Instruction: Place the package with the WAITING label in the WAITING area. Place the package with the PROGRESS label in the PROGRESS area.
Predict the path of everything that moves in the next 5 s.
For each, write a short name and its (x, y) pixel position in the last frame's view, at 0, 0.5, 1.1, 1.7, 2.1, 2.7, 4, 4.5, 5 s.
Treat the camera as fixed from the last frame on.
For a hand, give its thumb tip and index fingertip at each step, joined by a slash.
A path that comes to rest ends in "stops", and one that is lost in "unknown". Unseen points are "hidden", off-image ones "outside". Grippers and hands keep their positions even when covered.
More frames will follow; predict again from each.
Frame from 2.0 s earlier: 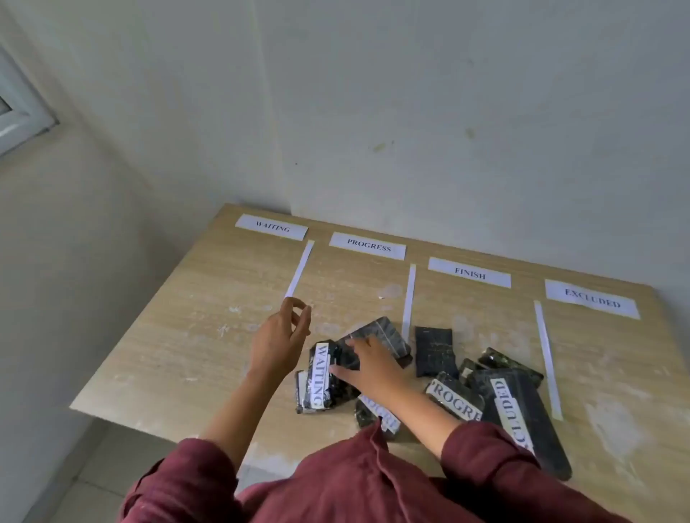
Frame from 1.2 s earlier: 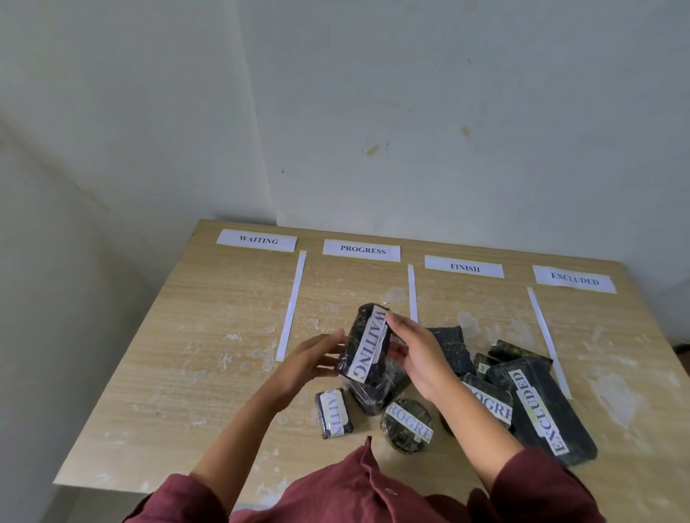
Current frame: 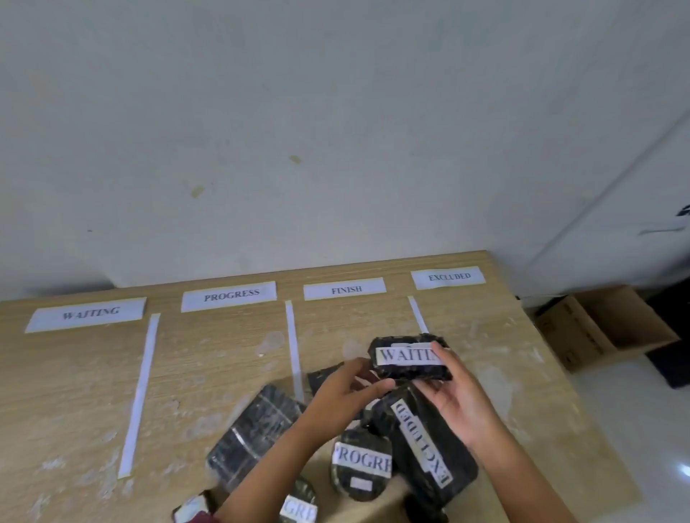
oblong black WAITING package: (410, 357) (373, 330) (115, 378) (73, 355) (66, 353) stops
large rectangular PROGRESS package: (254, 437) (254, 437) (254, 437) (254, 437) (254, 437) (267, 447) (222, 400) (233, 340) (220, 334)
left hand: (392, 378)/(388, 368) (311, 335)/(310, 333) (40, 436)/outside (42, 434)/outside (44, 434)/outside (165, 432)/(154, 405) (181, 440)/(190, 420) (202, 426)/(163, 380) (225, 439)/(193, 380)
right hand: (431, 350)/(420, 345) (387, 320)/(381, 318) (129, 368)/(145, 363) (89, 366)/(103, 331) (93, 368)/(110, 335) (241, 520)/(248, 420) (229, 431)/(251, 396) (240, 328)/(273, 310) (207, 361)/(230, 319)

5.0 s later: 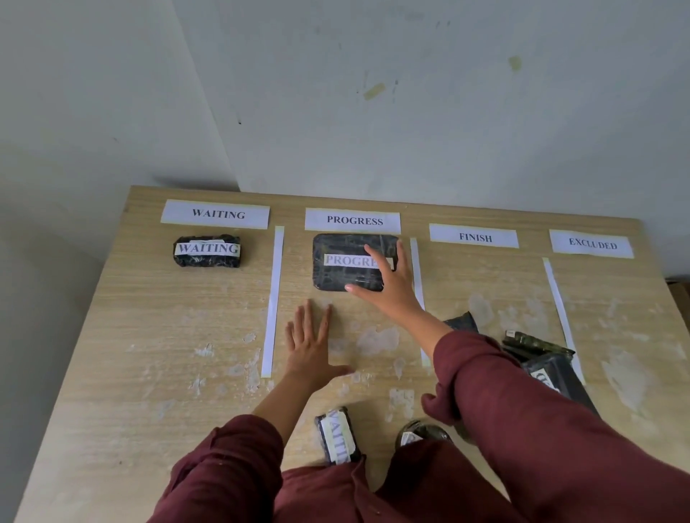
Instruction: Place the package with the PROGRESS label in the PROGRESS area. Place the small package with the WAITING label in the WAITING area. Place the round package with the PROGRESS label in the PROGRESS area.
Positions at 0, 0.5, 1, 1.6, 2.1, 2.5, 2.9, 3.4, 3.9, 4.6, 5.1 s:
small boxy WAITING package: (337, 436) (337, 436) (347, 409) (369, 374) (294, 352) (220, 330) (202, 301) (197, 283) stops
tall round PROGRESS package: (505, 442) (505, 442) (505, 442) (505, 442) (505, 442) (505, 442) (505, 442) (505, 442) (505, 442) (504, 446) (501, 418)
left hand: (356, 364)/(325, 303) (295, 377)/(305, 363) (315, 388)/(322, 382) (356, 399)/(343, 347) (332, 404)/(277, 330) (246, 351)/(195, 318) (226, 313)/(174, 297) (224, 293)/(169, 285) (267, 332)/(232, 310) (394, 385)/(397, 360) (420, 417)/(421, 369)
right hand: (347, 288)/(366, 248) (346, 403)/(350, 379) (337, 429)/(348, 379) (397, 364)/(375, 355) (313, 340)/(308, 341) (262, 316)/(251, 322) (263, 343)/(255, 309) (267, 348)/(255, 311) (425, 380)/(414, 371) (471, 442)/(517, 414) (481, 407)/(514, 382)

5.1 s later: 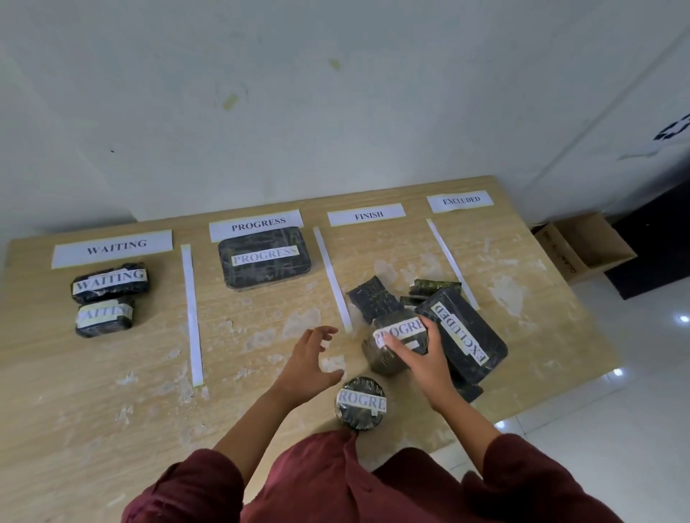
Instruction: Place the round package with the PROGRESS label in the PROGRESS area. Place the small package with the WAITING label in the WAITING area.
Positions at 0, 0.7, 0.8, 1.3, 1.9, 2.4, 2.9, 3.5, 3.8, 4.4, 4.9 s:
tall round PROGRESS package: (397, 339) (273, 301) (279, 297) stops
flat black WAITING pouch: (374, 299) (374, 299) (374, 299) (369, 295) (392, 271) (422, 262) (431, 278) (333, 267) (150, 373) (113, 374) (114, 359)
left hand: (343, 368)/(337, 328) (296, 325)/(249, 299) (301, 321)/(252, 297) (308, 320)/(259, 303) (319, 313)/(265, 297) (406, 258)/(392, 253) (427, 240)/(427, 240) (315, 280)/(304, 275) (122, 395)/(111, 398) (135, 370)/(63, 380) (148, 359)/(78, 361)
right hand: (384, 338)/(411, 313) (307, 309)/(304, 305) (322, 316)/(319, 312) (358, 325)/(373, 286) (415, 271)/(399, 272) (447, 256)/(424, 264) (452, 254)/(431, 272) (357, 274)/(347, 268) (223, 359)/(214, 352) (221, 421)/(193, 362) (239, 375)/(228, 351)

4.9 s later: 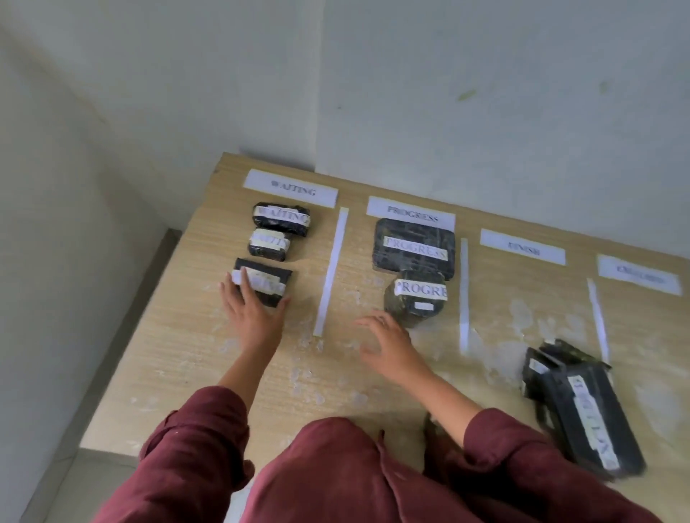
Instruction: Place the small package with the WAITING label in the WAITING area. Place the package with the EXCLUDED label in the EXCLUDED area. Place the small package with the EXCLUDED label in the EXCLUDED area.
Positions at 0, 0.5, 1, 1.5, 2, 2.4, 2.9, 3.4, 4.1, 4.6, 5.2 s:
large rectangular EXCLUDED package: (591, 421) (595, 415) (560, 413) (569, 341) (579, 335) (557, 292) (641, 312) (664, 314) (670, 312) stops
small narrow EXCLUDED package: (577, 355) (577, 355) (577, 355) (577, 355) (577, 355) (577, 355) (577, 355) (577, 355) (575, 357) (599, 354) (640, 355)
left hand: (290, 296)/(243, 272) (429, 352)/(429, 332) (505, 362)/(512, 348) (580, 333)/(538, 306) (580, 317)/(573, 317) (513, 328)/(495, 287) (581, 312)/(556, 281) (605, 333)/(584, 291) (545, 314)/(537, 307) (587, 334)/(576, 328) (630, 355)/(612, 333)
right hand: (357, 347)/(354, 320) (570, 411)/(574, 396) (579, 436)/(623, 440) (629, 364)/(606, 355) (627, 335)/(601, 329) (594, 299)/(600, 299) (680, 323)/(689, 329) (630, 327)/(662, 305) (596, 363)/(577, 348) (595, 374)/(611, 346) (657, 361)/(663, 358)

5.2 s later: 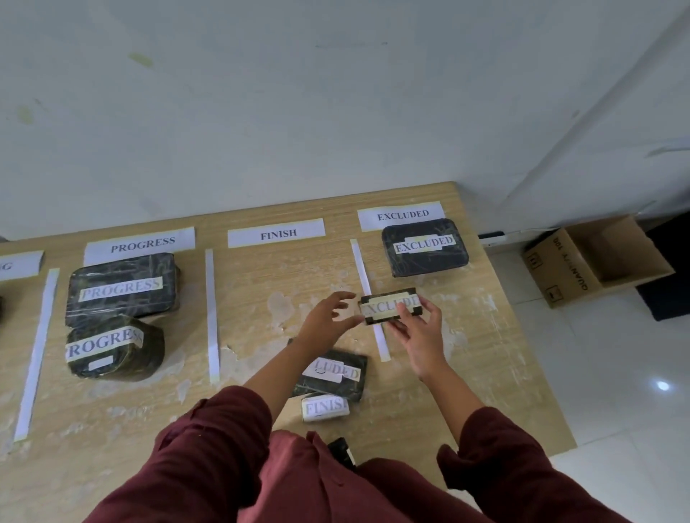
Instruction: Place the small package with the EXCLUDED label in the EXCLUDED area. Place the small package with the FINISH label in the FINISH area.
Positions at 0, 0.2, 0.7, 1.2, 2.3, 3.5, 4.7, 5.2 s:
small narrow EXCLUDED package: (390, 305) (431, 295) (436, 291) stops
flat black EXCLUDED pouch: (330, 372) (330, 372) (330, 372) (330, 372) (450, 350) (456, 330) stops
small white-faced FINISH package: (325, 407) (325, 407) (325, 407) (325, 407) hidden (322, 410) (283, 280) (285, 257)
left hand: (362, 315)/(355, 296) (383, 321)/(365, 281) (383, 320)/(365, 283) (303, 325)/(297, 310) (394, 377)/(380, 332) (274, 374)/(277, 367) (279, 292)/(275, 271) (280, 269)/(276, 250)
right hand: (398, 307)/(414, 299) (437, 294)/(456, 292) (410, 302)/(442, 282) (369, 343)/(377, 342) (475, 360)/(490, 356) (324, 400)/(330, 391) (312, 331)/(324, 292) (312, 334)/(326, 293)

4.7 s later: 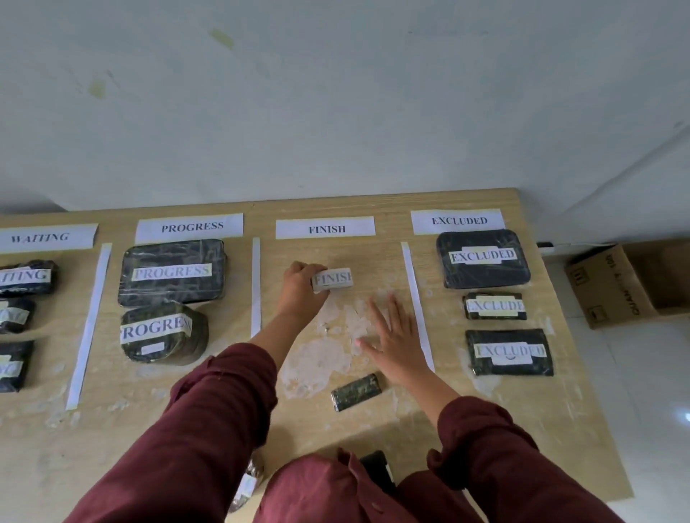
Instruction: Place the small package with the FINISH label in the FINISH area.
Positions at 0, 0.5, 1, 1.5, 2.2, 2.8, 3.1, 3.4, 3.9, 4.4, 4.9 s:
small white-faced FINISH package: (332, 279) (334, 255) stops
slim dark FINISH package: (356, 393) (356, 393) (353, 396) (359, 359) (334, 325) (341, 284) stops
small square black FINISH package: (376, 470) (376, 470) (376, 470) (376, 470) (376, 470) (376, 470) (376, 470) (371, 479) (378, 411) (376, 408) (336, 337)
left hand: (326, 291)/(323, 269) (327, 267)/(325, 246) (317, 298)/(305, 271) (325, 342)/(332, 334) (329, 336)/(323, 317) (335, 296)/(325, 274) (319, 338)/(315, 323) (315, 390)/(315, 377) (343, 422)/(353, 407) (377, 461)/(363, 390) (343, 360)/(322, 329)
right hand: (357, 336)/(371, 296) (356, 339)/(374, 298) (358, 416)/(350, 387) (373, 360)/(366, 358) (370, 363)/(374, 335) (370, 379)/(371, 343) (382, 423)/(377, 417) (369, 515)/(365, 457) (398, 412)/(368, 429) (387, 379)/(368, 414) (346, 428)/(368, 350)

